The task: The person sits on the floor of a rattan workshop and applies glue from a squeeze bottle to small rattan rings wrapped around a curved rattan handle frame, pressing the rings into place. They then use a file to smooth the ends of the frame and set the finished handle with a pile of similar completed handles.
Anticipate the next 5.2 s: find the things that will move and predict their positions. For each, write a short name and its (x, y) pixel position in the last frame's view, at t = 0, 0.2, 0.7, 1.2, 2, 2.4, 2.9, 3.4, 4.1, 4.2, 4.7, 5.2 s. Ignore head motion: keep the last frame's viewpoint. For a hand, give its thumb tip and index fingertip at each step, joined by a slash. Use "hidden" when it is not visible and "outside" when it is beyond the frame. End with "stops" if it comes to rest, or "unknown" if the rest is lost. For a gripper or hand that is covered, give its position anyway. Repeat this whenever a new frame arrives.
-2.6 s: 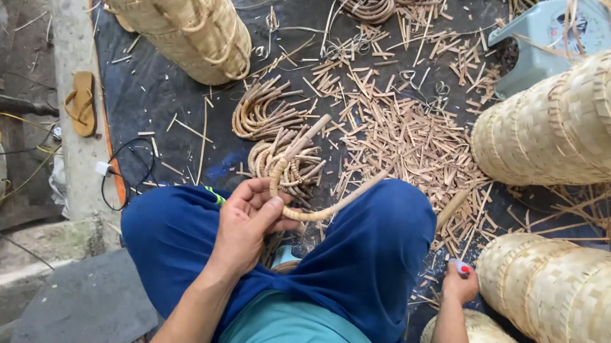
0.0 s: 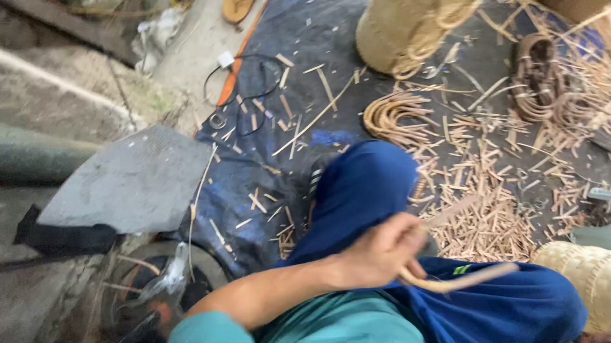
U-shaped wrapped rattan handle: (412, 276) (400, 266) (408, 274) (425, 278) (436, 313) (409, 308) (423, 293) (425, 294) (389, 269) (375, 256) (420, 304) (424, 306)
dark flat blade with wooden handle: hidden outside outside outside (458, 334) outside outside (453, 338) outside outside (452, 332) (458, 333)
left hand: (425, 237)/(431, 234) (408, 226)/(413, 225) (426, 239)/(432, 247) (456, 250)/(456, 263) (469, 285)/(473, 293) (431, 261)/(433, 271) (460, 266)/(454, 275) (469, 272)/(459, 278) (420, 233)/(418, 247) (411, 222)/(412, 235) (455, 273)/(450, 284) (459, 276)/(456, 287)
right hand: (584, 321)/(562, 328) (577, 299)/(550, 310) outside (542, 332)/(515, 295) (487, 326)/(467, 289) (507, 339)/(489, 310) (510, 336)/(486, 293) (484, 321)/(467, 280) outside/(508, 324) outside (479, 320)/(462, 285) (488, 323)/(475, 289)

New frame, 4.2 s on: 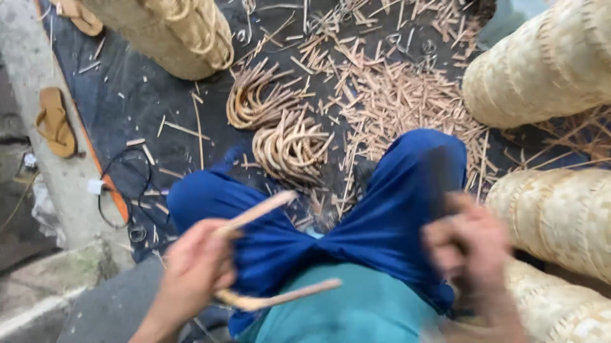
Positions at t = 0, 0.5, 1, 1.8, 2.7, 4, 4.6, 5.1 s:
U-shaped wrapped rattan handle: (222, 292) (297, 281) (291, 288) (288, 283) (283, 287) (280, 212) (268, 215) (219, 230)
dark flat blade with wooden handle: (449, 243) (352, 264) (356, 261) (368, 257) (378, 248) (396, 236) (363, 270) (442, 252)
left hand: (234, 230)/(251, 233) (307, 226)/(317, 233) (302, 233)/(317, 235) (295, 232)/(308, 235) (287, 238)/(300, 238) (324, 238)/(327, 218) (318, 248)/(321, 232) (283, 256)/(283, 241)
right hand: (435, 221)/(424, 199) (349, 246)/(330, 221) (356, 241)/(338, 216) (367, 233)/(355, 209) (384, 214)/(376, 199) (395, 203)/(373, 194) (356, 242)/(338, 224) (426, 228)/(413, 200)

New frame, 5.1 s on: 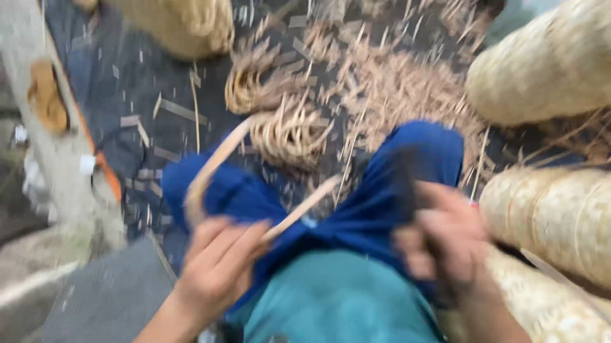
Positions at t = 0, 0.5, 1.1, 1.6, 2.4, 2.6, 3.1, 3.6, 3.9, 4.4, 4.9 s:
U-shaped wrapped rattan handle: (199, 219) (239, 209) (224, 195) (246, 203) (240, 210) (237, 215) (186, 229) (228, 229) (166, 246) (218, 232) (231, 221)
dark flat blade with wooden handle: (425, 238) (347, 265) (362, 248) (349, 261) (355, 271) (355, 268) (425, 238) (358, 263) (458, 234) (361, 256) (348, 270)
left hand: (266, 244)/(265, 230) (291, 246)/(296, 230) (285, 227)/(287, 211) (301, 241)/(306, 223) (295, 242)/(299, 232) (293, 243)/(297, 224) (255, 254)/(255, 237) (289, 255)/(291, 235) (247, 264)/(246, 247) (284, 261)/(285, 240) (280, 253)/(290, 233)
right hand: (410, 215)/(397, 188) (340, 239)/(321, 219) (373, 221)/(370, 173) (347, 238)/(328, 216) (351, 244)/(336, 219) (349, 243)/(331, 227) (409, 211)/(396, 189) (353, 239)/(335, 223) (426, 204)/(413, 189) (358, 231)/(345, 220) (346, 245)/(332, 223)

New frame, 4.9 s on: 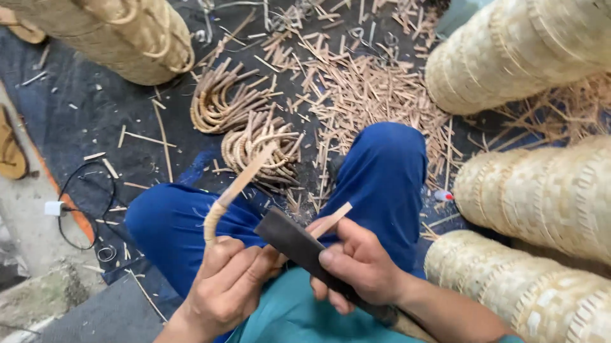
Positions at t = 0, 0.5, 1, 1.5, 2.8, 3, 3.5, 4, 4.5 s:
U-shaped wrapped rattan handle: (211, 240) (171, 259) (202, 252) (154, 275) (269, 250) (273, 254) (274, 279) (275, 284) (269, 281)
dark flat blade with wooden handle: (334, 276) (405, 239) (348, 262) (431, 223) (362, 243) (360, 241) (338, 258) (346, 250) (331, 270)
left hand: (265, 267)/(271, 245) (248, 281)/(244, 263) (270, 275)/(267, 255) (237, 285)/(233, 269) (294, 295)/(308, 275) (302, 314)/(301, 270) (283, 229)/(295, 225) (280, 238)/(297, 230) (280, 233)/(293, 235)
right hand: (330, 251)/(315, 231) (389, 209)/(380, 208) (338, 238)/(328, 229) (403, 196)/(396, 188) (351, 208)/(327, 200) (350, 208)/(328, 204) (328, 229)/(311, 204) (336, 222)/(316, 205) (315, 244)/(297, 216)

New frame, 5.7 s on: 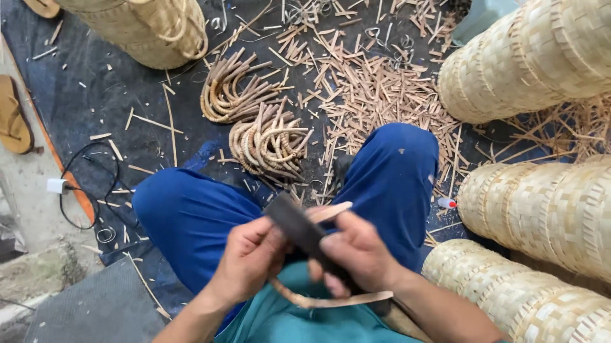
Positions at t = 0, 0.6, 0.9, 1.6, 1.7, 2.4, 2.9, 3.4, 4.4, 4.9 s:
U-shaped wrapped rattan handle: (274, 281) (262, 281) (269, 291) (269, 295) (243, 297) (233, 295) (146, 278) (146, 259) hidden hidden
dark flat blade with wooden handle: (339, 262) (381, 244) (351, 262) (373, 253) (414, 229) (428, 218) (440, 143) (417, 188) (390, 199) (362, 222)
U-shaped wrapped rattan handle: hidden hidden hidden hidden hidden hidden hidden hidden (272, 196) (278, 263)
left hand: (280, 231)/(294, 234) (264, 233)/(281, 229) (276, 240)/(291, 244) (268, 245)/(286, 239) (251, 245)/(270, 237) (222, 243)/(239, 233) (112, 262)/(117, 257) (113, 193)/(111, 193) (286, 167)/(284, 160) (291, 216)/(304, 202)
right hand: (331, 237)/(314, 213) (370, 216)/(353, 198) (342, 229)/(326, 216) (370, 211)/(357, 199) (401, 197)/(386, 185) (423, 185)/(408, 171) (448, 140)/(439, 138) (419, 157)/(408, 144) (389, 165)/(371, 157) (353, 192)/(332, 175)

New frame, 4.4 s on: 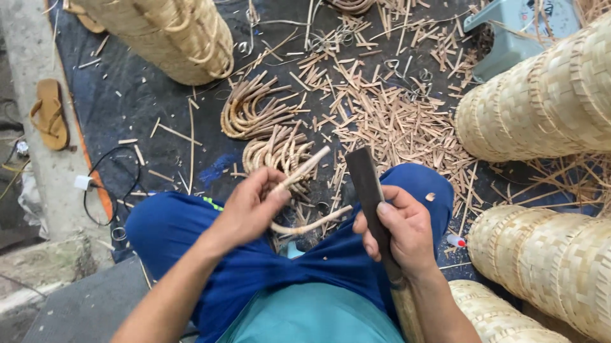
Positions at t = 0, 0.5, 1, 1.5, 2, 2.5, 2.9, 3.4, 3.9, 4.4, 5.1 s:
dark flat blade with wooden handle: (382, 238) (350, 258) (325, 288) (414, 259) (322, 297) (352, 280) (329, 296) (345, 284) (342, 286) (384, 269) (379, 293)
U-shaped wrapped rattan handle: (270, 219) (263, 288) (269, 308) (243, 311) (259, 318) (246, 327) (251, 328) (252, 332) (253, 325) (237, 314) (226, 262)
left hand: (286, 193)/(286, 185) (281, 243)/(296, 230) (285, 251)/(299, 239) (246, 258)/(252, 241) (277, 259)/(286, 252) (262, 272)/(270, 254) (268, 273)/(274, 255) (271, 282)/(277, 260) (267, 274)/(272, 255) (243, 268)/(250, 248) (214, 216)/(220, 197)
right hand: (384, 204)/(368, 193) (343, 227)/(327, 207) (319, 263)/(307, 231) (416, 228)/(407, 199) (316, 271)/(304, 247) (350, 250)/(340, 230) (325, 265)/(315, 243) (344, 256)/(329, 247) (341, 256)/(326, 242) (378, 238)/(366, 212) (385, 251)/(363, 227)

